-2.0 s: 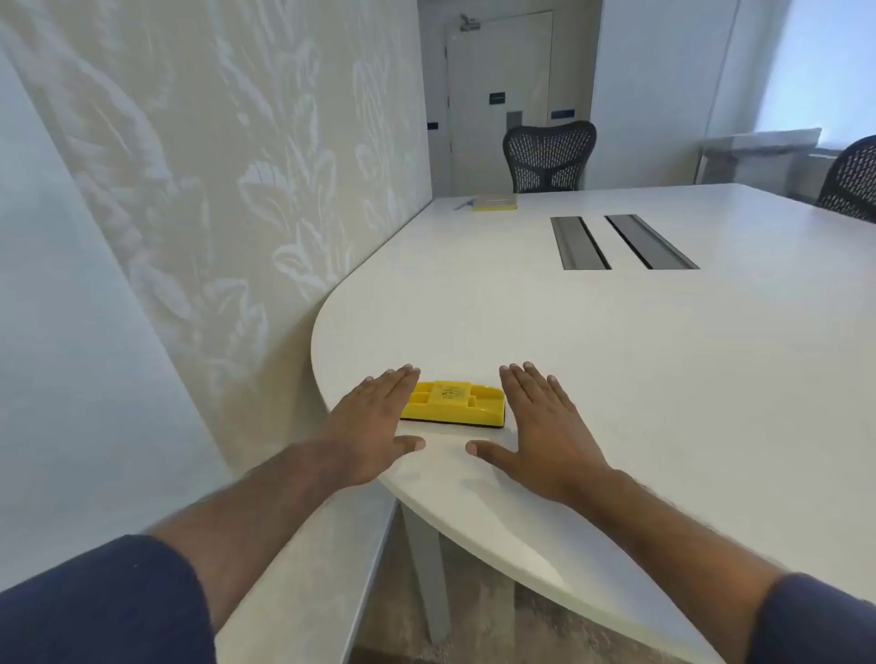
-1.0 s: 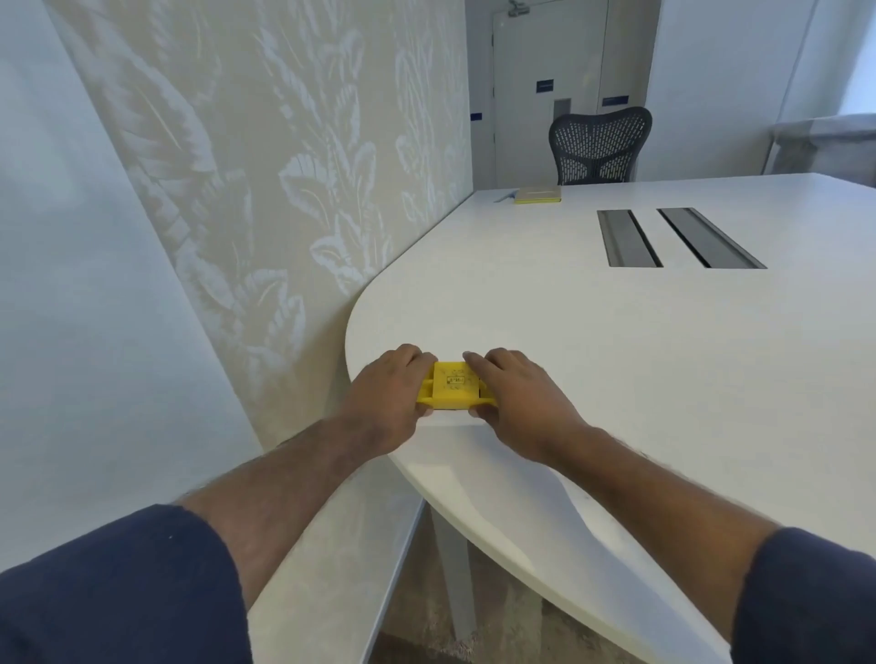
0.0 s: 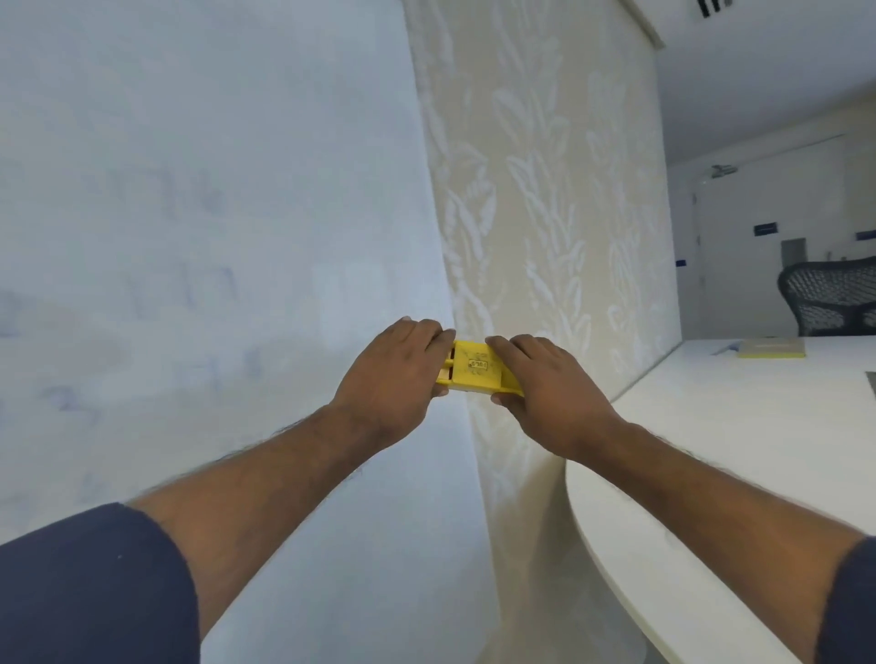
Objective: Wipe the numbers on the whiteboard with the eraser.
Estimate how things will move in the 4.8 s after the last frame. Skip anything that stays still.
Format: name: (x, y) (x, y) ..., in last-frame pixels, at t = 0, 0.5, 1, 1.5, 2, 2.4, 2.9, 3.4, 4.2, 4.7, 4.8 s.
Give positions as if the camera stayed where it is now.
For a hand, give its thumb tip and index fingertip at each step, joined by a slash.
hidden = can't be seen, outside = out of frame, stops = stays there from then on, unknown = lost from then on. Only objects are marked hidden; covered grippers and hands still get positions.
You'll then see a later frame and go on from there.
yellow whiteboard eraser: (475, 367) (312, 311) outside outside outside hidden hidden hidden hidden hidden hidden
left hand: (433, 392)/(438, 340) (258, 338)/(258, 282) outside outside unknown
right hand: (495, 396)/(490, 342) (331, 341)/(321, 278) (54, 323)/(25, 235) outside outside unknown

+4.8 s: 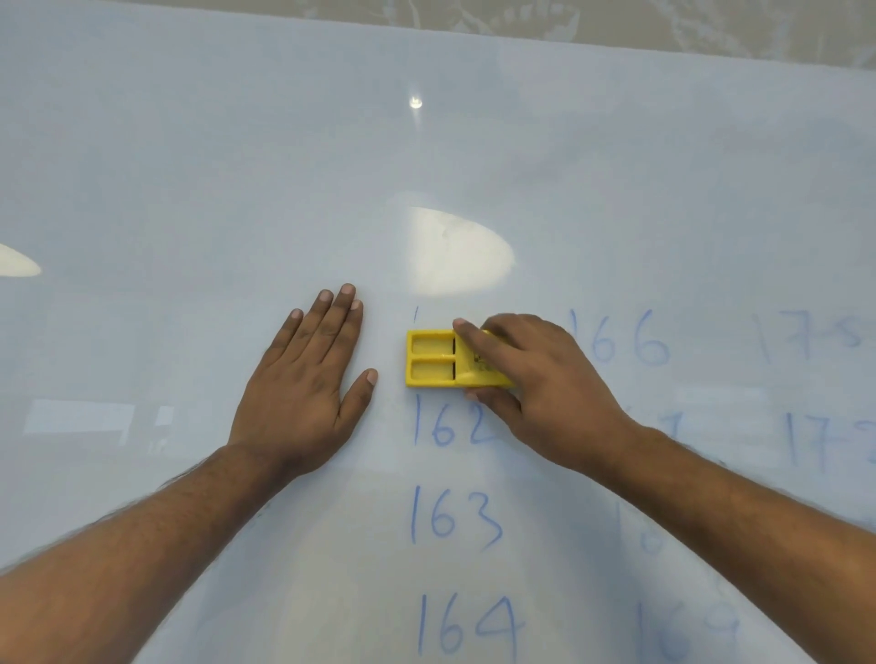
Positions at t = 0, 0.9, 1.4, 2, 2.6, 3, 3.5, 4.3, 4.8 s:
yellow whiteboard eraser: (478, 359) (488, 374) (454, 376) (491, 373) (501, 460) (474, 445) (499, 457) (500, 499) outside
left hand: (364, 366)/(349, 301) (355, 375)/(342, 312) (352, 396)/(344, 332) (349, 427)/(340, 361) (345, 441)/(337, 373) (342, 456)/(334, 386) (338, 486)/(325, 412) (328, 518)/(318, 443) (320, 542)/(309, 465)
right hand: (474, 382)/(465, 320) (487, 391)/(479, 328) (449, 400)/(448, 336) (486, 398)/(487, 333) (500, 478)/(493, 412) (468, 467)/(469, 400) (489, 479)/(491, 415) (489, 525)/(494, 460) outside/(481, 615)

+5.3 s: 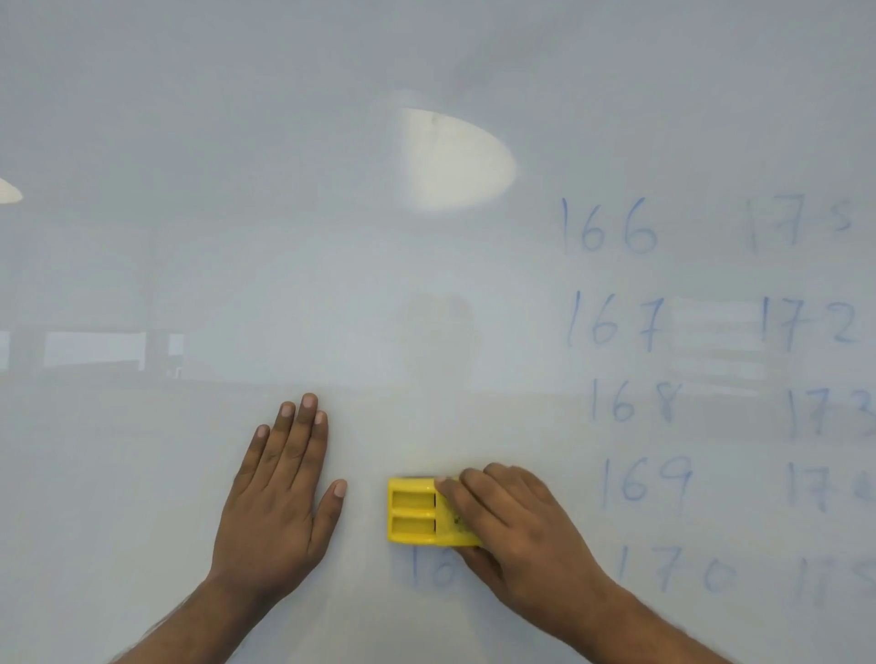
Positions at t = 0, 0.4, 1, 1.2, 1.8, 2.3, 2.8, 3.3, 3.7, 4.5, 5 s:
yellow whiteboard eraser: (456, 512) (496, 545) (495, 600) (528, 576) (697, 387) (733, 234) (675, 268) (629, 224) (668, 237) (695, 302) (664, 381)
left hand: (336, 476)/(315, 410) (335, 503)/(318, 437) (335, 504)/(317, 438) (333, 508)/(317, 440) (442, 392)/(426, 318) (532, 259)/(509, 196) (521, 270)/(504, 207) (515, 279)/(498, 217) (513, 286)/(495, 225) (511, 289)/(495, 227) (506, 316)/(486, 256)
right hand: (459, 538)/(450, 484) (498, 554)/(488, 503) (508, 603)/(479, 572) (542, 567)/(522, 525) (682, 405)/(694, 341) (723, 251)/(738, 186) (670, 286)/(676, 229) (623, 236)/(633, 183) (664, 250)/(669, 193) (689, 317)/(689, 259) (664, 390)/(653, 338)

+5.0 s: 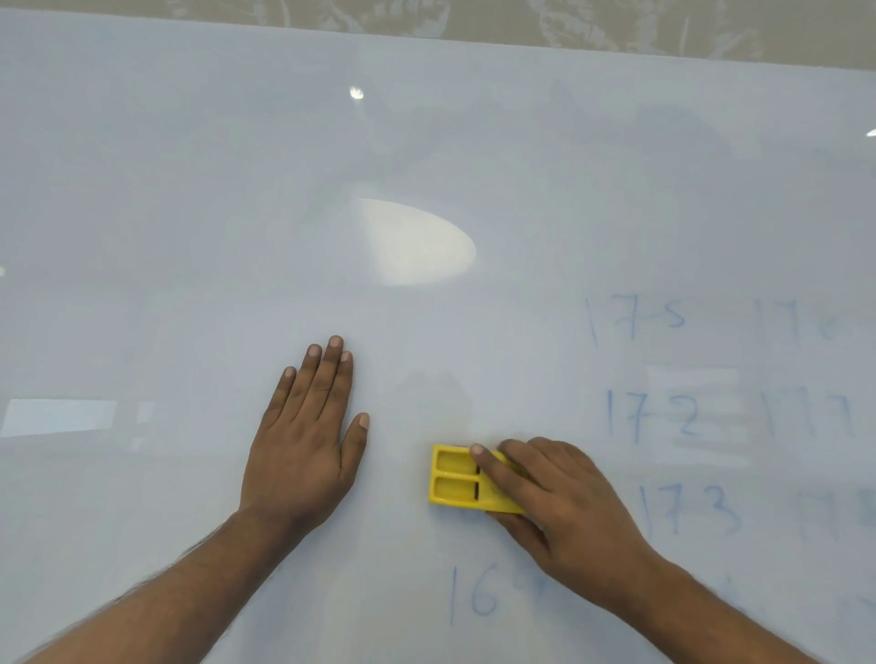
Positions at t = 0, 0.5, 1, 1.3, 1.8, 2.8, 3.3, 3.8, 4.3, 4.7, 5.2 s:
yellow whiteboard eraser: (497, 482) (482, 444) (506, 443) (466, 533) (523, 485) (503, 644) (528, 640) outside outside outside (721, 637)
left hand: (355, 412)/(337, 353) (364, 445)/(349, 382) (365, 455)/(345, 394) (371, 477)/(347, 414) (373, 497)/(352, 433) (375, 543)/(353, 475) (381, 581)/(354, 510) (380, 608)/(356, 533) (381, 613)/(358, 539) (395, 638)/(366, 548) (489, 533)/(464, 449)
right hand: (497, 492)/(488, 437) (479, 463)/(477, 405) (495, 463)/(498, 404) (461, 550)/(458, 487) (515, 508)/(518, 446) outside/(491, 609) (522, 663)/(516, 596) outside/(548, 661) outside outside (715, 658)/(698, 576)

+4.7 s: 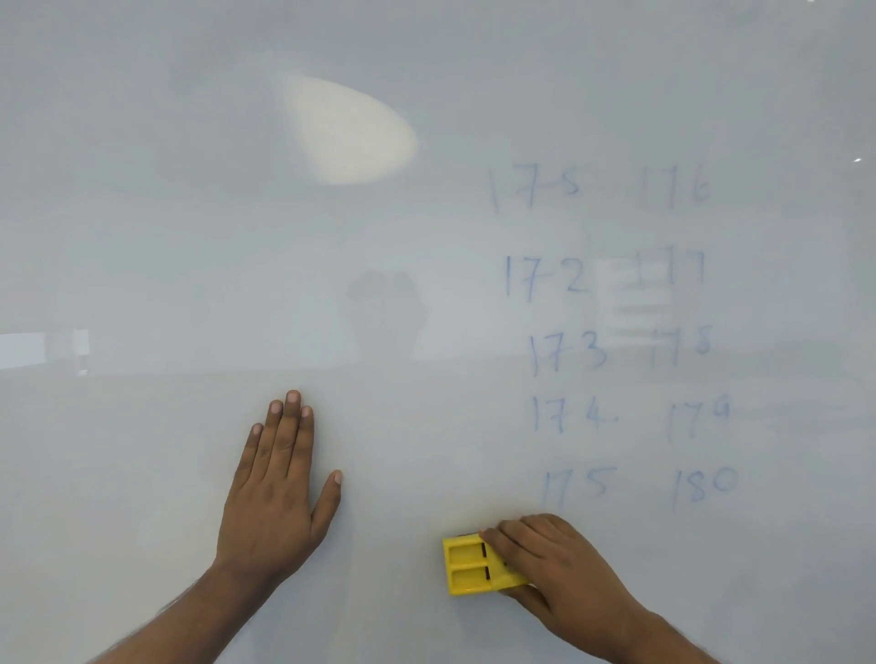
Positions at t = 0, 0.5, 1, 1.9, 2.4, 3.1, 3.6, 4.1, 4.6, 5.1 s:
yellow whiteboard eraser: (504, 560) (572, 432) (652, 323) (597, 208) (590, 231) (566, 241) (533, 197) (543, 196) (562, 297) (558, 280)
left hand: (330, 468)/(299, 406) (400, 381)/(376, 316) (477, 293)/(449, 228) (484, 217)/(460, 159) (478, 216)/(455, 163) (467, 248)/(453, 195) (462, 264)/(448, 211) (459, 266)/(442, 214) (458, 270)/(440, 218) (457, 287)/(440, 234)
right hand: (497, 584)/(482, 533) (565, 445)/(561, 395) (639, 339)/(647, 280) (582, 205)/(610, 157) (579, 240)/(598, 187) (565, 249)/(569, 196) (526, 206)/(533, 152) (533, 204)/(537, 151) (552, 307)/(543, 257) (550, 299)/(540, 249)

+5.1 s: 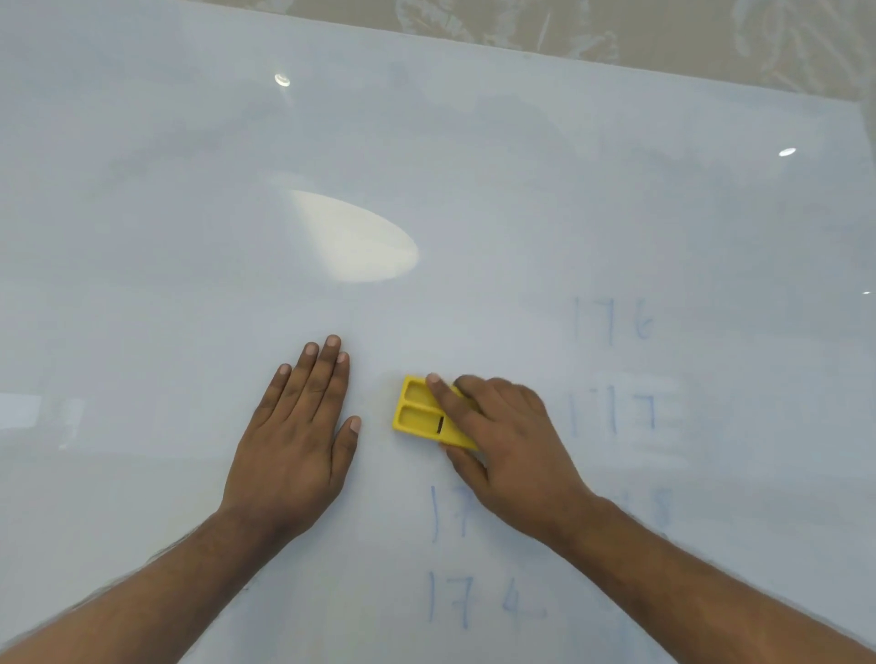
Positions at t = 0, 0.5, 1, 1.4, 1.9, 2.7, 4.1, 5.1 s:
yellow whiteboard eraser: (461, 419) (459, 405) (525, 438) (466, 485) (497, 483) (486, 552) outside (674, 612)
left hand: (347, 415)/(335, 353) (346, 436)/(333, 373) (356, 461)/(342, 396) (354, 467)/(348, 397) (373, 476)/(357, 409) (376, 524)/(362, 454) (377, 619)/(361, 542) (427, 526)/(409, 452)
right hand: (451, 440)/(442, 380) (443, 427)/(440, 365) (508, 453)/(510, 393) (456, 509)/(452, 449) (484, 500)/(481, 441) (471, 573)/(468, 508) outside/(491, 638) (658, 643)/(645, 554)

